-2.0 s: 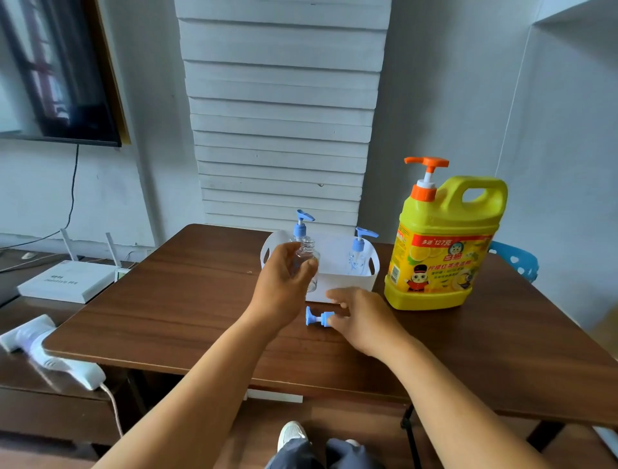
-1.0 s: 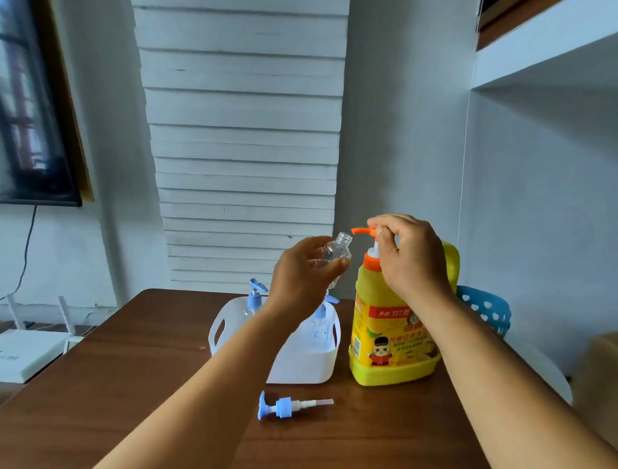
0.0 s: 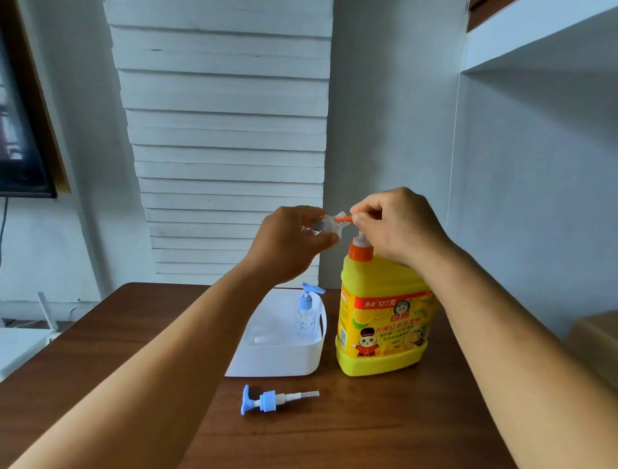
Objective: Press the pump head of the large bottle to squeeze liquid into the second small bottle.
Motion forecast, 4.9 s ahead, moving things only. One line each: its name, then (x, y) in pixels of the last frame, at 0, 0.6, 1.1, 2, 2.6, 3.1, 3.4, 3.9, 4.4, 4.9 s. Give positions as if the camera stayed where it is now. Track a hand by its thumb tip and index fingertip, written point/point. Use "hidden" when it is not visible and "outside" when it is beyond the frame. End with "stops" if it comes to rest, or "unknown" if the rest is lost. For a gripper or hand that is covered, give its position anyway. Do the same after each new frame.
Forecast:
left hand: (338, 230)/(333, 218) (337, 232)/(332, 223) (336, 233)/(332, 230) (337, 231)/(334, 221) (337, 237)/(334, 227) (340, 234)/(336, 229) (337, 232)/(335, 227) (338, 232)/(337, 229) stops
right hand: (357, 207)/(353, 206) (360, 212)/(357, 209) (361, 218)/(362, 209) (360, 214)/(358, 209) (357, 225)/(355, 218) (361, 219)/(359, 213) (358, 210)/(355, 206) (358, 210)/(355, 206) (361, 212)/(358, 209) (360, 216)/(358, 210)

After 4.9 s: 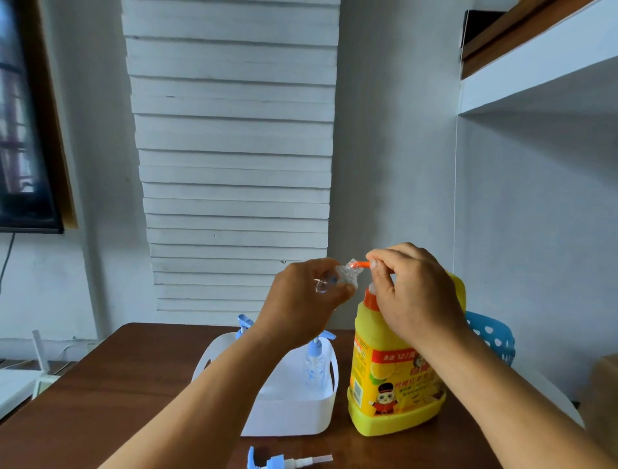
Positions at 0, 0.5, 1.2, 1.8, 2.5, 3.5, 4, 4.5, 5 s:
small clear plastic bottle: (335, 278) (336, 286) (337, 279) (338, 279) (340, 286) (342, 287) (344, 287) (344, 291) (343, 297)
left hand: (353, 280)/(350, 276) (355, 287)/(350, 279) (356, 278)/(349, 267) (358, 279)/(354, 273) (358, 287)/(356, 279) (365, 284)/(363, 282) (365, 288)/(366, 284) (363, 291)/(362, 281) (358, 298)/(357, 286)
right hand: (374, 259)/(370, 252) (373, 268)/(371, 259) (375, 262)/(373, 254) (375, 264)/(373, 255) (378, 270)/(374, 259) (381, 261)/(375, 255) (382, 262)/(374, 256) (381, 265)/(375, 258) (379, 274)/(375, 266)

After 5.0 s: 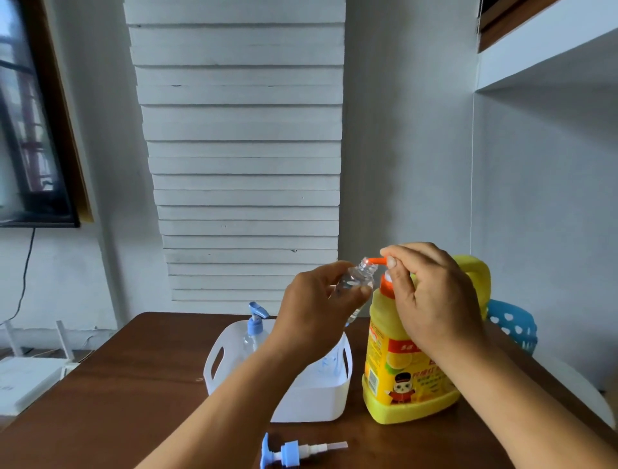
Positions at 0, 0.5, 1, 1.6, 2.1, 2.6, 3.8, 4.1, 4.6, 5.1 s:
small clear plastic bottle: (354, 281) (356, 280) (359, 272) (360, 270) (358, 272) (357, 281) (363, 289) (358, 292) (345, 303) (262, 381)
left hand: (371, 282)/(369, 270) (374, 279)/(372, 269) (376, 273)/(374, 260) (376, 271)/(363, 248) (376, 273)/(367, 256) (374, 280)/(366, 262) (383, 285)/(360, 267) (376, 285)/(354, 268) (357, 296)/(341, 276) (273, 374)/(261, 352)
right hand: (392, 257)/(387, 249) (395, 255)/(388, 246) (398, 247)/(393, 237) (397, 246)/(393, 236) (398, 246)/(394, 236) (396, 255)/(392, 246) (394, 250)/(390, 234) (391, 246)/(389, 230) (386, 241)/(384, 220) (297, 376)/(281, 349)

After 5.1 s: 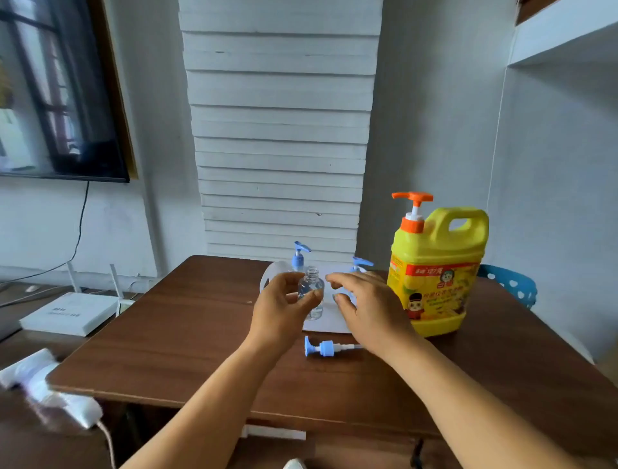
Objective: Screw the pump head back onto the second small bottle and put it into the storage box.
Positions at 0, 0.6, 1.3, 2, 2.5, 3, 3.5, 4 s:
small clear plastic bottle: (311, 292) (295, 336) (310, 336) (310, 339) (311, 339) (311, 340) (312, 338) (311, 344)
small blue pump head with tube: (329, 348) (328, 331) (315, 289) (313, 311) (313, 311) (315, 309) (316, 311) (317, 316)
left hand: (320, 286)/(309, 273) (303, 330)/(290, 309) (317, 334)/(308, 311) (317, 336)/(310, 312) (318, 337)/(311, 312) (317, 337)/(311, 314) (321, 337)/(313, 313) (320, 341)/(314, 319)
right hand: (337, 289)/(325, 271) (326, 332)/(318, 320) (312, 293)/(312, 279) (302, 315)/(309, 307) (303, 315)/(312, 310) (300, 312)/(311, 312) (305, 315)/(307, 310) (299, 318)/(311, 316)

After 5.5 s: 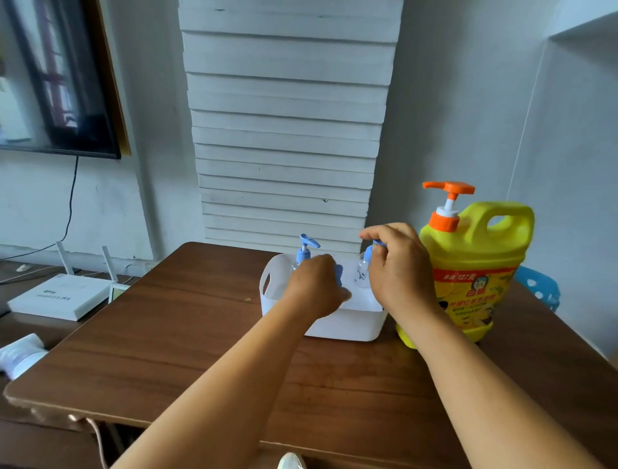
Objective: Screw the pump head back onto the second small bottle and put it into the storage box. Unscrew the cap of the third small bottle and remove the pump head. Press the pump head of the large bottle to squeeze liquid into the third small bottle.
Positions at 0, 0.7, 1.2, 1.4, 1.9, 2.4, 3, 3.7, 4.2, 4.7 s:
small blue pump head with tube: (338, 274) hidden hidden hidden (345, 290) stops
small clear plastic bottle: (365, 272) (379, 307) (372, 336) (385, 348) (413, 315) (391, 311) (410, 220) (411, 200) (414, 196) (417, 197)
blue long-nozzle pump head with tube: (371, 251) (361, 268) (373, 277) (356, 241) (361, 361) (354, 368) stops
left hand: (343, 287)/(335, 281) (396, 271)/(355, 278) (389, 281)/(373, 283) (377, 241)/(357, 244) (361, 358)/(357, 349) (394, 317)/(394, 316) (424, 221)/(406, 208) (421, 201)/(415, 189) (425, 198)/(417, 183) (427, 197)/(420, 184)
right hand: (385, 244)/(364, 229) (348, 307)/(362, 286) (346, 334)/(368, 318) (364, 343)/(387, 342) (402, 309)/(419, 290) (388, 286)/(392, 278) (477, 174)/(472, 159) (451, 179)/(445, 179) (454, 175)/(448, 173) (456, 183)/(452, 179)

